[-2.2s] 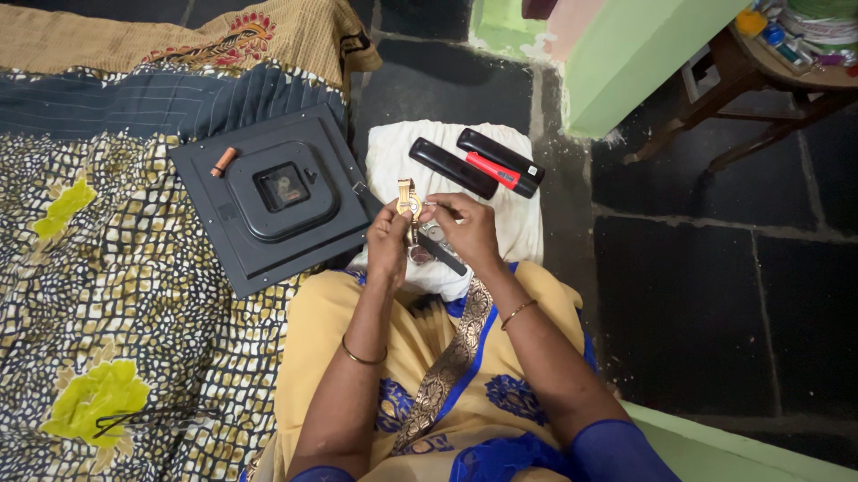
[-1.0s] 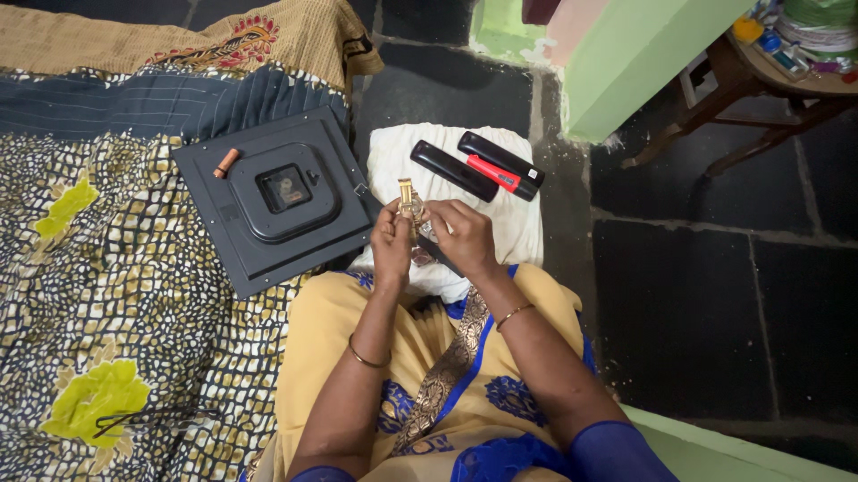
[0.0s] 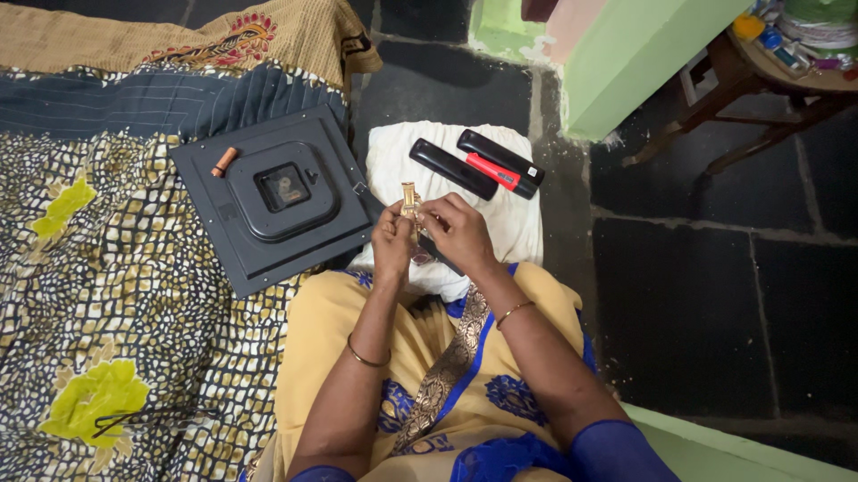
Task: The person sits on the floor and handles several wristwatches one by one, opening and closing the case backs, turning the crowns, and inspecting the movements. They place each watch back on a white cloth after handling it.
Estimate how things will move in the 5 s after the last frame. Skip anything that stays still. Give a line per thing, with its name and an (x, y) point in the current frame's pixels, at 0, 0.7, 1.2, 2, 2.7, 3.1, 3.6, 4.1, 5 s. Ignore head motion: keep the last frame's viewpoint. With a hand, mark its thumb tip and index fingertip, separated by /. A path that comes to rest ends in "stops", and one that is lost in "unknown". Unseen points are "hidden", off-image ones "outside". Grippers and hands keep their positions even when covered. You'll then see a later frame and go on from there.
gold wristwatch: (410, 209) (414, 219) (429, 221) (494, 224) (526, 242) stops
left hand: (407, 218)/(406, 202) (405, 222)/(406, 212) (409, 224)/(409, 212) (442, 223)/(442, 224) (481, 248)/(474, 241) (444, 223)/(442, 214) (426, 217)/(426, 208) stops
right hand: (424, 217)/(422, 210) (447, 205)/(444, 206) (450, 217)/(444, 217) (488, 247)/(487, 247) (525, 261)/(526, 264) (531, 243)/(524, 241) (504, 239)/(500, 232) (503, 241)/(502, 236) (498, 225)/(506, 226)

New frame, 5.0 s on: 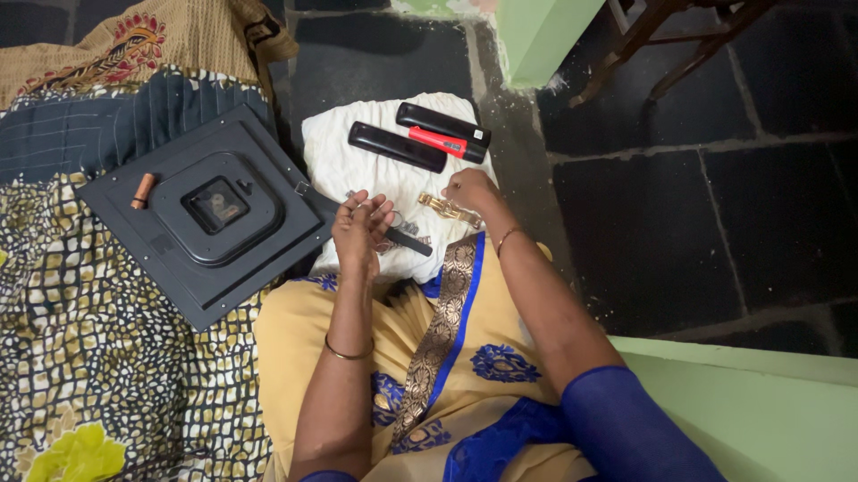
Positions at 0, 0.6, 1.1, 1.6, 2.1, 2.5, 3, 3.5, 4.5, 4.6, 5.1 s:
red flashlight body: (437, 141) (437, 141) (437, 141) (437, 141) (437, 141) (437, 141) (437, 154) (403, 151) (342, 150) (347, 138) (334, 142)
black flashlight head: (475, 153) (475, 153) (475, 153) (475, 153) (473, 153) (472, 153) (456, 158) (439, 162) (380, 173) (384, 168) (371, 181)
left hand: (365, 203)/(365, 195) (362, 200)/(362, 192) (356, 199)/(357, 192) (357, 201)/(357, 192) (357, 199)/(356, 192) (357, 203)/(356, 194) (354, 358)/(358, 363) (313, 401)/(320, 404) (274, 387)/(286, 385) (266, 386)/(278, 382) (330, 197)/(332, 180)
right hand: (444, 193)/(453, 192) (442, 171)/(445, 175) (461, 193)/(462, 191) (470, 182)/(472, 183) (467, 162)/(462, 156) (468, 168)/(468, 134) (462, 170)/(468, 155) (425, 173)/(434, 152) (363, 182)/(375, 161) (363, 176)/(373, 160) (378, 167)/(360, 174)

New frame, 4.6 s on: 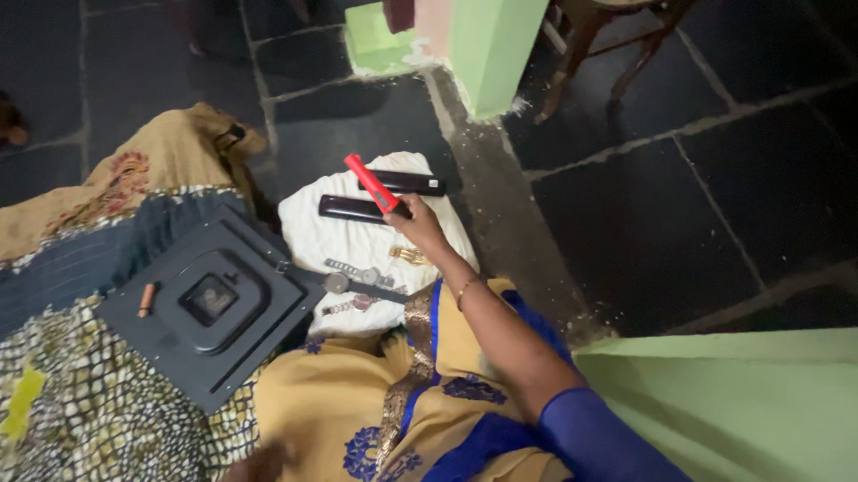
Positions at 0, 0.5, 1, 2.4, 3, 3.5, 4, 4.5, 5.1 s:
red flashlight body: (371, 183) (360, 191) (362, 224) (333, 230) stops
black flashlight head: (404, 212) (393, 228) (392, 251) (383, 228) stops
left hand: (295, 410)/(305, 406) (356, 239)/(357, 222) (371, 238)/(382, 222) (353, 232)/(349, 222) stops
right hand: (385, 216)/(395, 201) (398, 212)/(382, 218) (377, 273)/(384, 271) (377, 235)/(373, 223) (383, 222)/(381, 225) (379, 233)/(381, 215) (382, 226)/(380, 221) (381, 234)/(381, 216) (384, 225)/(380, 220)

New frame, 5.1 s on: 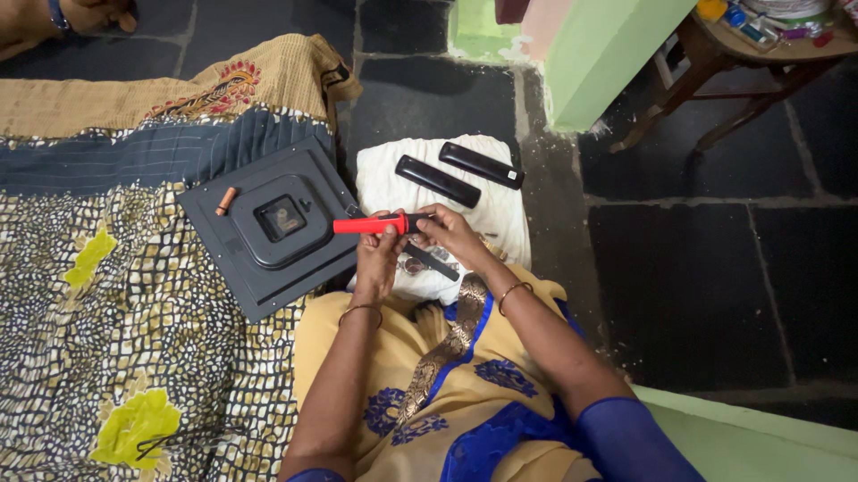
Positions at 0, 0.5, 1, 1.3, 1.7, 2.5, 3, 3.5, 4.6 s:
black flashlight head: (417, 222) (421, 220) (421, 222) (421, 221) (437, 210) (440, 218) (438, 223) (439, 219) hidden
left hand: (390, 226)/(385, 215) (387, 225)/(382, 215) (383, 223)/(382, 216) (374, 221)/(387, 221) (370, 221)/(386, 221) (365, 220)/(382, 219) (366, 221)/(384, 220) (368, 221)/(382, 220) (377, 224)/(388, 223)
right hand: (421, 222)/(416, 216) (418, 233)/(418, 214) (415, 237)/(415, 212) (415, 236)/(414, 212) (429, 223)/(438, 197) (441, 229)/(438, 208) (440, 234)/(436, 208) (424, 218)/(424, 204) (412, 231)/(410, 221)

